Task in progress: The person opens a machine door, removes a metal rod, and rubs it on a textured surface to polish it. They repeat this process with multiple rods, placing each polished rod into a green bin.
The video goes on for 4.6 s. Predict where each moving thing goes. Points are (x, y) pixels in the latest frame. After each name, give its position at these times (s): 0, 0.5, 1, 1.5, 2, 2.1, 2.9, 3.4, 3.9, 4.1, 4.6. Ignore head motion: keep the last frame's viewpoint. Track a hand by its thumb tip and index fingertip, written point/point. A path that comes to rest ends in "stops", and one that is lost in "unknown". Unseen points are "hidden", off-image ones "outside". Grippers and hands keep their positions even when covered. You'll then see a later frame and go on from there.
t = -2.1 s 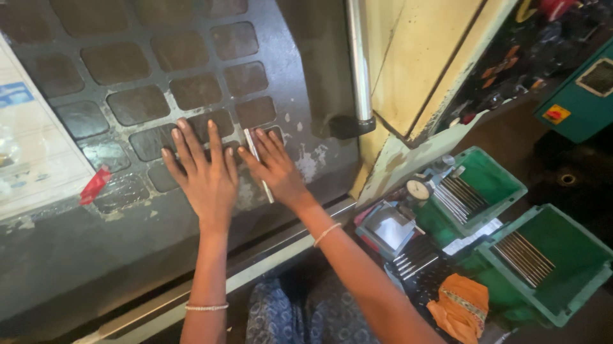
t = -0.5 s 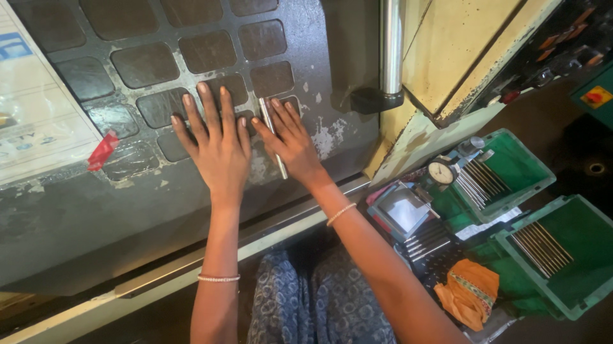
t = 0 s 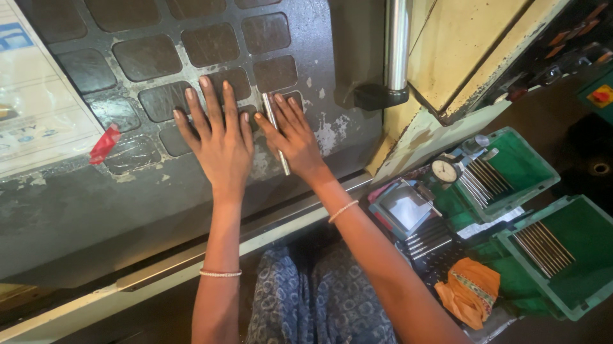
shiny metal rod: (276, 134) (276, 135) (277, 135) (286, 147) (384, 208) (399, 217) (399, 273) (401, 277) (382, 265) (387, 264) (396, 272)
right hand: (268, 134)/(258, 114) (268, 133)/(258, 114) (269, 133)/(258, 114) (272, 145)/(273, 125) (399, 198)/(370, 188) (415, 208)/(383, 196) (404, 261)/(389, 267) (407, 263)/(390, 270) (390, 251)/(375, 260) (395, 248)/(379, 259) (396, 256)/(385, 256)

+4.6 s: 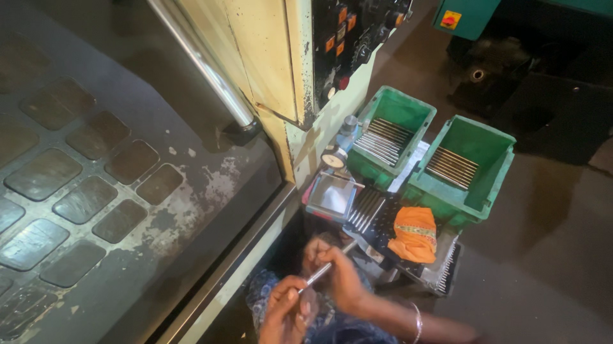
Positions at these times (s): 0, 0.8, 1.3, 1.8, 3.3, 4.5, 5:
shiny metal rod: (327, 267) (326, 275) (324, 250) (330, 258) (322, 262) (343, 245) (348, 244)
left hand: (292, 292)/(303, 285) (289, 258)/(298, 272) (291, 245)/(304, 247) (290, 271)/(302, 262) (280, 264)/(288, 255) (300, 243)/(306, 238) (311, 246)/(316, 239)
right hand: (321, 255)/(313, 258) (313, 266)/(304, 273) (336, 235)/(321, 245) (329, 245)/(315, 256) (316, 250)/(297, 253) (347, 228)/(318, 240) (347, 228)/(321, 242)

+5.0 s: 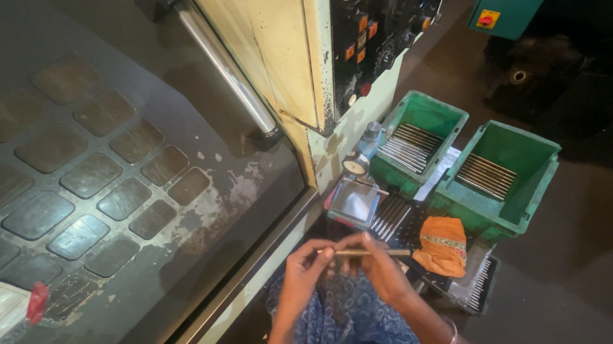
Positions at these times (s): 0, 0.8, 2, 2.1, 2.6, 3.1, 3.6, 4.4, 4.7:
grey sliding machine door: (124, 202) (124, 199) (123, 201) (123, 201) (125, 200) (124, 200) (115, 214) (52, 288) (22, 319)
shiny metal rod: (369, 252) (375, 213) (368, 216) (369, 216) (366, 211) (367, 213) (356, 197) (300, 169) (258, 170)
left hand: (331, 252)/(337, 246) (264, 95)/(231, 90) (265, 102)/(251, 100) (264, 103)/(251, 101) (262, 103)/(244, 99) (261, 104)/(247, 101) (245, 118)/(234, 120) (147, 185)/(91, 200) (83, 176)/(48, 190)
right hand: (368, 236)/(341, 249) (375, 203)/(356, 198) (369, 206)/(351, 199) (370, 206)/(352, 199) (365, 201)/(348, 195) (366, 202)/(348, 197) (354, 188)/(340, 185) (297, 161)/(284, 167) (254, 152)/(240, 169)

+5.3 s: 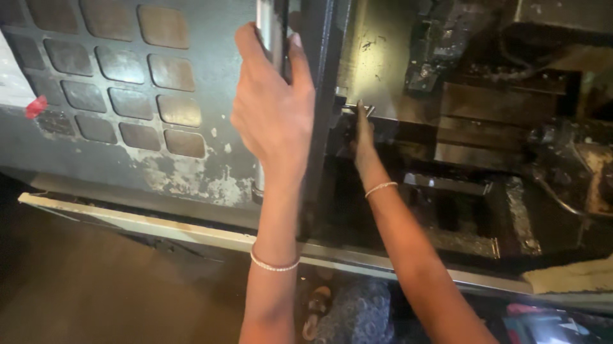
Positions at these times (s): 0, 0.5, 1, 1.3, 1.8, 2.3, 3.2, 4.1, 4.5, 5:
grey sliding machine door: (130, 103) (131, 104) (131, 103) (130, 104) (127, 104) (123, 104) (122, 101) (121, 95) (117, 92) (208, 102)
shiny metal rod: (379, 151) (364, 127) (352, 128) (355, 112) (363, 112) (351, 110) (343, 109) (338, 102) (338, 102) hidden
shiny metal rod: (356, 108) (392, 115) (358, 109) (354, 143) (384, 132) (371, 130) (363, 131) (341, 198) (375, 270) (410, 292)
left hand: (292, 39)/(249, 26) (296, 45)/(253, 32) (293, 47)/(251, 37) (291, 48)/(249, 35) (287, 47)/(244, 33) (277, 48)/(232, 33) (256, 47)/(209, 34) (260, 98)/(252, 73) (244, 117)/(239, 104) (367, 131)/(356, 116)
right hand: (361, 92)/(347, 103) (414, 87)/(388, 91) (370, 86)/(357, 91) (368, 92)/(366, 101) (376, 104)/(383, 107) (362, 105)/(364, 107) (352, 103)/(359, 104) (338, 168)/(337, 170) (368, 231)/(369, 234) (400, 249)/(400, 253)

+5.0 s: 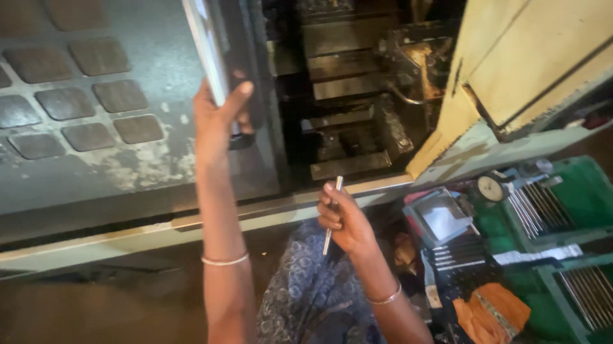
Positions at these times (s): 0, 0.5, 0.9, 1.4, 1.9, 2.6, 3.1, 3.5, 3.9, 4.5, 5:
grey sliding machine door: (65, 103) (222, 84) (271, 77) (269, 77) (261, 75) (261, 75) (261, 75) (261, 76) (260, 76) (261, 76) (226, 75)
shiny metal rod: (332, 216) (426, 210) (558, 167) (563, 154) (450, 221) (439, 231) (439, 231) (446, 222) (449, 218) (462, 227) (445, 215)
left hand: (250, 87)/(239, 77) (415, 67)/(402, 64) (465, 64)/(447, 67) (455, 70)/(436, 63) (447, 82)/(421, 57) (455, 93)/(433, 95) (456, 98)/(437, 96) (456, 95)/(430, 95) (454, 94)/(426, 86) (452, 89)/(420, 62) (417, 134)/(407, 99)
right hand: (330, 189)/(333, 193) (428, 186)/(423, 185) (552, 141)/(558, 137) (551, 138)/(555, 138) (444, 230)/(441, 217) (427, 227)/(433, 224) (423, 233)/(429, 227) (434, 222)/(439, 217) (436, 216)/(444, 214) (456, 220)/(459, 217) (447, 220)/(456, 211)

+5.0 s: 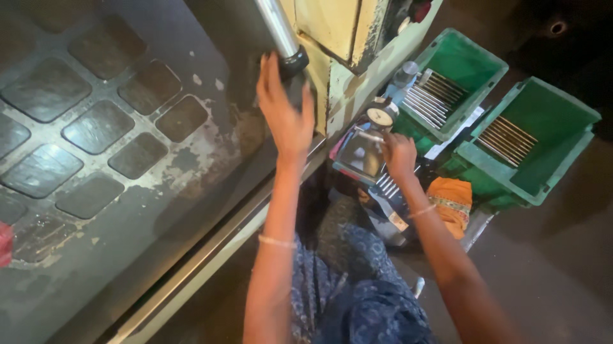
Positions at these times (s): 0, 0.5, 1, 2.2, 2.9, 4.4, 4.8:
shiny metal rod: (375, 138) (327, 231) (357, 195) (358, 231) (356, 221) (351, 220) (343, 228)
small metal gauge block: hidden hidden (346, 223) (358, 231) (335, 214) (345, 239) (340, 244)
left hand: (304, 87)/(273, 61) (306, 203)/(321, 200) (337, 211)/(343, 217) (345, 215)/(355, 221) (314, 219)/(331, 206) (332, 218)/(345, 234) (334, 220)/(343, 233)
right hand: (379, 141)/(382, 129) (330, 235)/(330, 225) (355, 211)/(353, 214) (371, 245)/(371, 238) (344, 233)/(344, 224) (363, 229)/(361, 219) (356, 239)/(357, 236)

